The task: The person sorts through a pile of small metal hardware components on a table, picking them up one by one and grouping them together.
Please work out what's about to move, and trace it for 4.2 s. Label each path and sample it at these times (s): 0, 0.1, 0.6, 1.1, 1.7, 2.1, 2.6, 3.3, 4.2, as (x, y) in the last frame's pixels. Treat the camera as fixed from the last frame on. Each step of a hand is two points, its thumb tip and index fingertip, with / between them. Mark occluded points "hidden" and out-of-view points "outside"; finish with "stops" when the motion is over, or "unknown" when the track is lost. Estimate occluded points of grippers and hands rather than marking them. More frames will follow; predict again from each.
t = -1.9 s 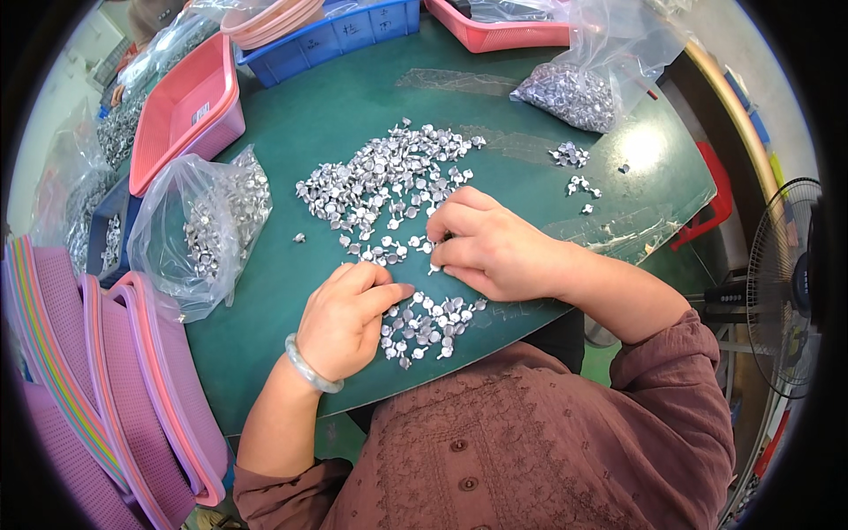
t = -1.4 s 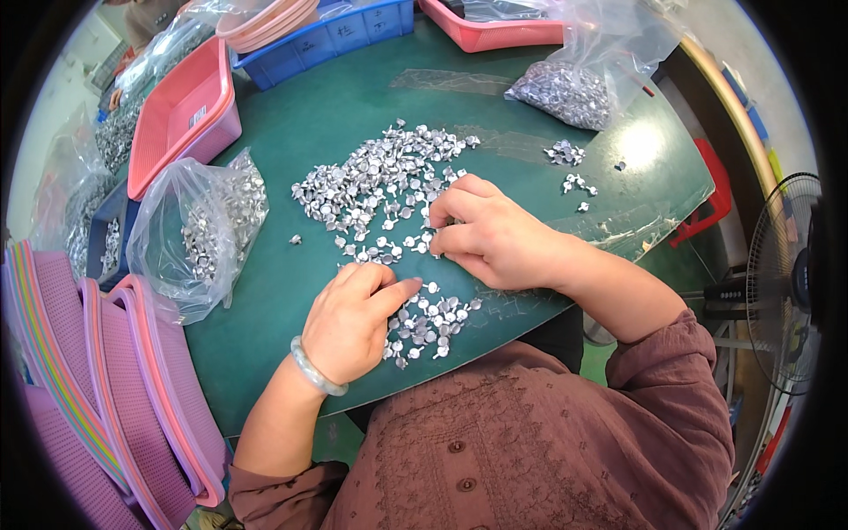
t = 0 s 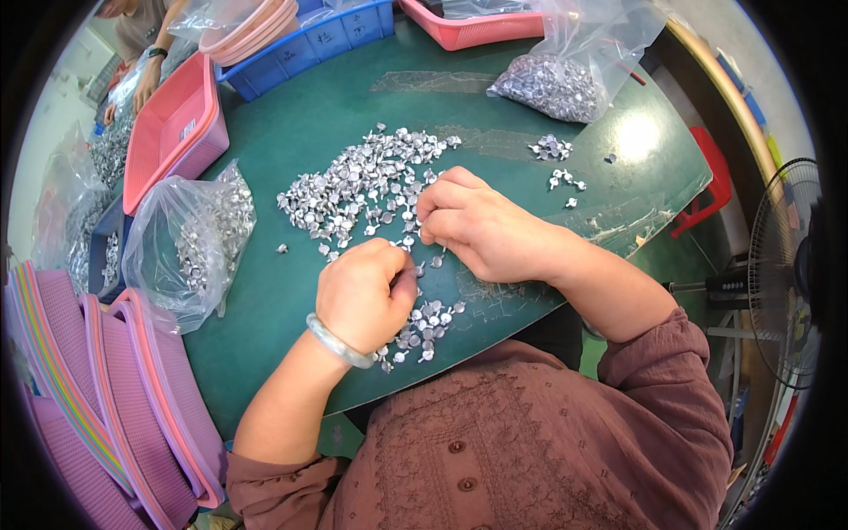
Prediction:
left hand: (405, 276)/(403, 276) (401, 277)/(400, 277) (383, 276)/(380, 275) (387, 281)/(389, 273) (383, 278)/(385, 272) (395, 279)/(398, 264) (399, 280)/(392, 285) (390, 274)/(389, 278) (379, 272)/(380, 269)
right hand: (442, 244)/(430, 241) (442, 248)/(429, 246) (427, 284)/(424, 275) (418, 264)/(414, 258) (417, 277)/(418, 272) (410, 269)/(411, 266) (414, 274)/(411, 267) (417, 263)/(419, 261) (429, 273)/(426, 266)

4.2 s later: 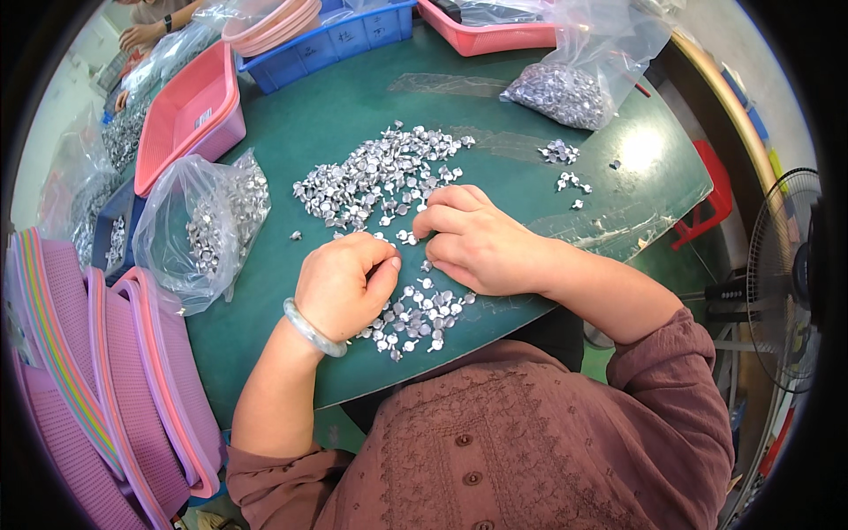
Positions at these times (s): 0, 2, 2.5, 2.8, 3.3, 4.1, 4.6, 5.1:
small silver metal piece: hidden (458, 236) (449, 262) (447, 273) hidden hidden hidden hidden
left hand: (392, 262)/(392, 259) (461, 335)/(473, 298) (431, 327)/(445, 312) (430, 326)/(444, 311) (421, 313)/(428, 303) (431, 320)/(450, 293) (425, 315)/(444, 297) (416, 303)/(434, 289)
right hand: (440, 266)/(437, 259) (477, 259)/(474, 247) (460, 263)/(462, 258) (462, 258)/(458, 252) (461, 292)/(459, 290) (471, 277)/(459, 266) (473, 250)/(456, 242) (465, 273)/(459, 260)

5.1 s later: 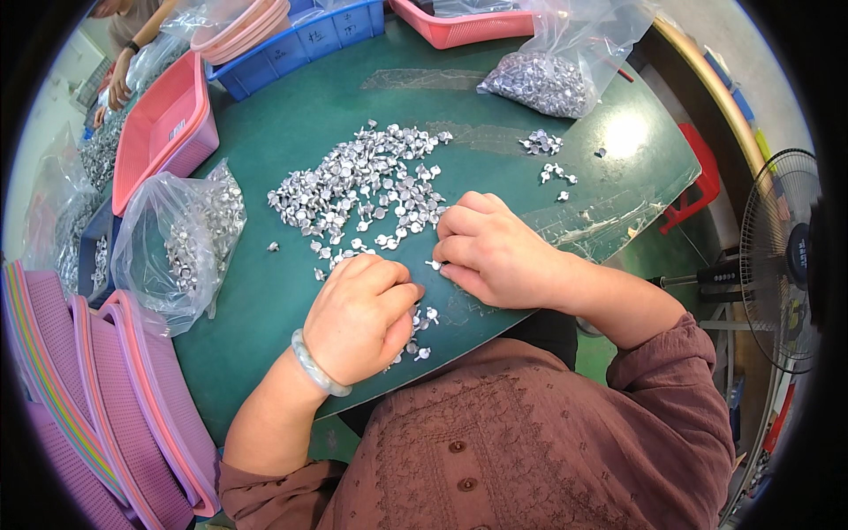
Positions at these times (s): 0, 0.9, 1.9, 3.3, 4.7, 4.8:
small silver metal piece: hidden (426, 249) (424, 273) hidden hidden hidden
left hand: (400, 309)/(418, 293) (413, 323)/(427, 306) (395, 308)/(406, 294) (393, 303)/(409, 285) (384, 301)/(402, 292) (383, 301)/(401, 291)
right hand: (450, 274)/(443, 261) (448, 242)/(430, 238) (435, 270)/(431, 263) (423, 255)/(418, 245) (432, 278)/(441, 270) (429, 275)/(440, 268)

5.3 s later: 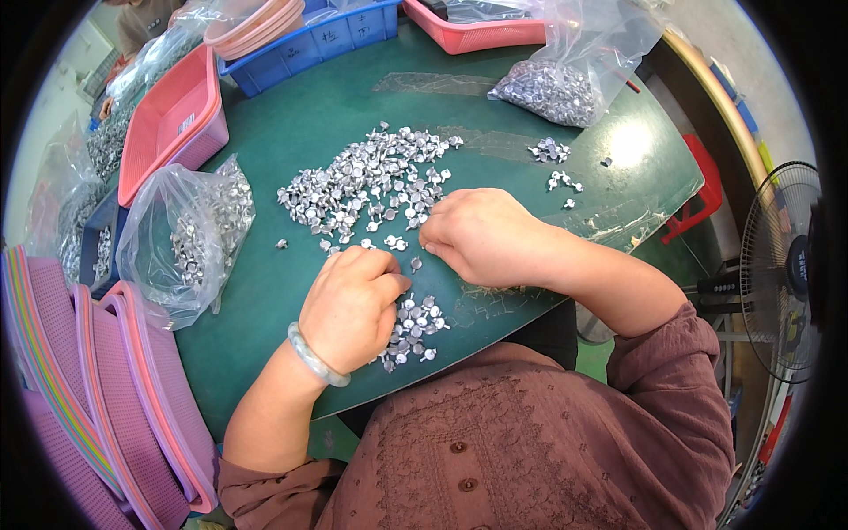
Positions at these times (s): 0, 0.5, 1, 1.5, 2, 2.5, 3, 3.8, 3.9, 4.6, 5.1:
small silver metal piece: hidden hidden hidden hidden hidden (429, 242) (429, 248) (429, 264) (437, 265) hidden hidden
left hand: (385, 302)/(403, 287) (381, 294)/(401, 276) (381, 303)/(409, 289) (374, 299)/(397, 284) (374, 298)/(397, 283) (372, 289)/(399, 259) (373, 296)/(409, 271) (373, 292)/(401, 271) (373, 292)/(401, 271) (373, 290)/(401, 267) (364, 287)/(395, 265)
right hand: (436, 249)/(436, 247) (433, 261)/(431, 264) (422, 266)/(419, 258) (429, 272)/(432, 266) (422, 264)/(424, 261) (434, 236)/(426, 231) (443, 248)/(440, 243) (431, 256)/(439, 252) (434, 251)/(439, 247) (425, 248)/(430, 246) (434, 258)/(427, 253)

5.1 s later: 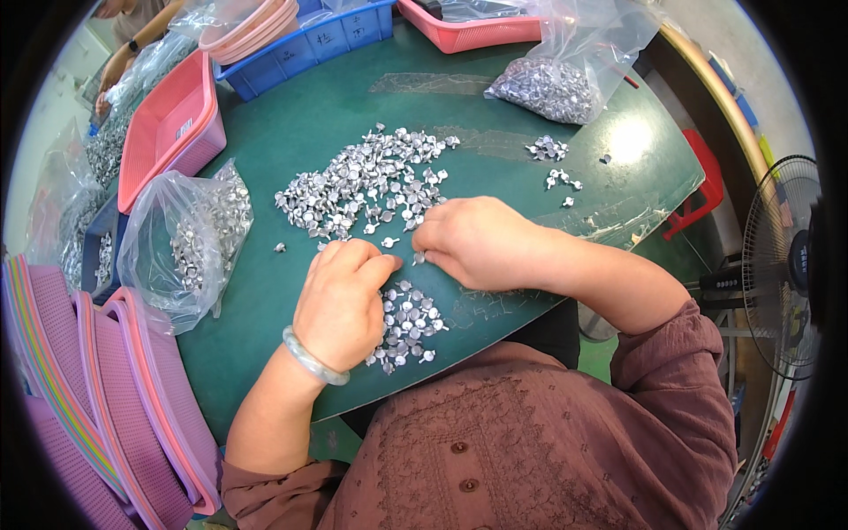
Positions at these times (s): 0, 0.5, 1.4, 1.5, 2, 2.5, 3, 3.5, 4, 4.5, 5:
small silver metal piece: (388, 242) (388, 242) (388, 242) (388, 242) (388, 264) hidden hidden hidden hidden hidden hidden
left hand: (363, 289)/(393, 266) (326, 264)/(352, 243) stops
right hand: (433, 259)/(426, 253) (414, 230)/(405, 227) (428, 237)/(420, 232) (425, 239)/(419, 232) (403, 276)/(408, 267) (414, 236)/(402, 233) (411, 275)/(403, 266) (403, 267)/(409, 262) (402, 250)/(399, 247) (415, 238)/(393, 242) (397, 260)/(384, 259)

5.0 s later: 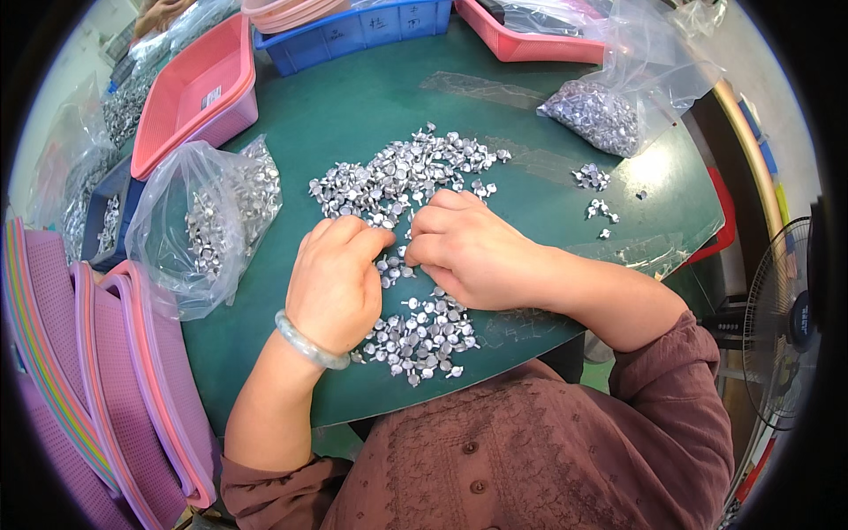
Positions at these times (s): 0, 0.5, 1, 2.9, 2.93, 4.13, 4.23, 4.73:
right hand: (432, 268)/(418, 266) (418, 278)/(420, 271) (447, 257)/(431, 255) (426, 262)/(431, 256) (426, 261)/(430, 255) (452, 266)/(433, 268) (445, 268)/(426, 267) (421, 264)/(411, 259)

